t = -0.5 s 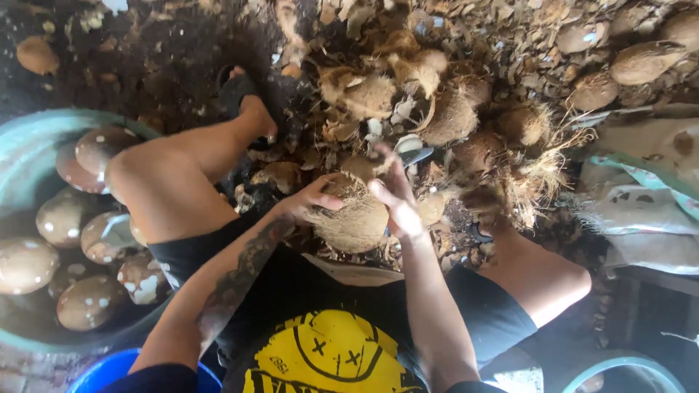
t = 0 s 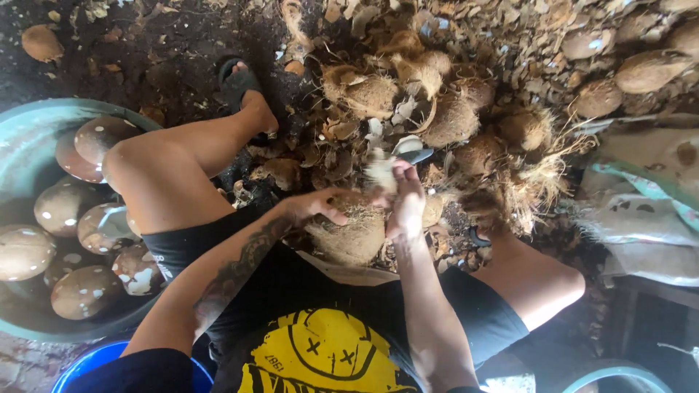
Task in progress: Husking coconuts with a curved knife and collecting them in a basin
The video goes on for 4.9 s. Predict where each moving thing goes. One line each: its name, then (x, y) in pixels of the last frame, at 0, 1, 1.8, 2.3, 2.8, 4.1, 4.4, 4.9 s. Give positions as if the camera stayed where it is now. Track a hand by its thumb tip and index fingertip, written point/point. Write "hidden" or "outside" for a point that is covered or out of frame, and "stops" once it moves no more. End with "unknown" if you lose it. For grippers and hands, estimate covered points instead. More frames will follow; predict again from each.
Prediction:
fibrous brown coconut: (349, 230) (362, 209) (330, 158) (342, 176) (342, 167) (327, 172) (324, 153) (328, 161)
curved knife: (414, 158) (414, 158) (414, 158) (414, 158) (414, 158) (393, 176) (375, 179) (366, 225)
tuft of coconut husk fiber: (380, 172) (510, 167) (518, 159) (523, 154) stops
left hand: (351, 224)/(368, 200) (351, 217)/(373, 176) (325, 177)/(311, 135) (348, 159)/(335, 169) (322, 149)/(344, 149) (323, 142)/(325, 152) (298, 115)/(332, 119) (309, 132)/(329, 137)
right hand: (385, 174)/(385, 159) (528, 200)/(526, 177) (519, 140)/(531, 136) (346, 190)/(346, 186) (564, 168)/(560, 162) (405, 206)/(406, 208) (390, 228)/(387, 228) (356, 261)/(357, 262)

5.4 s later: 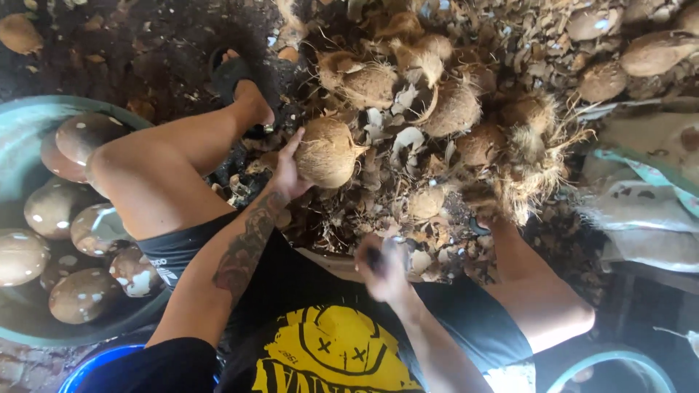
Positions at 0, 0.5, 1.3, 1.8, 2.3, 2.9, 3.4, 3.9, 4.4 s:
fibrous brown coconut: (325, 153) (329, 156) (334, 153) (337, 160) (334, 169) (330, 150) (329, 153) (329, 160) (334, 167)
curved knife: (379, 251) (379, 249) (399, 214) (380, 210) (378, 224) (388, 208) (369, 210) (387, 215) (380, 220)
left hand: (309, 127)/(329, 134) (311, 127)/(328, 136) (316, 128)/(334, 137) (325, 137)/(332, 149) (324, 140)/(332, 146) (298, 132)/(324, 131) (299, 129)/(329, 130) (307, 125)/(332, 127) (314, 139)/(338, 138)
right hand: (355, 253)/(354, 259) (357, 249)/(365, 258) (374, 254)/(369, 262) (360, 259)/(358, 267) (356, 257)/(356, 258) (366, 258)/(365, 261) (357, 260)/(361, 256) (368, 249)/(365, 255) (363, 251)/(361, 253)

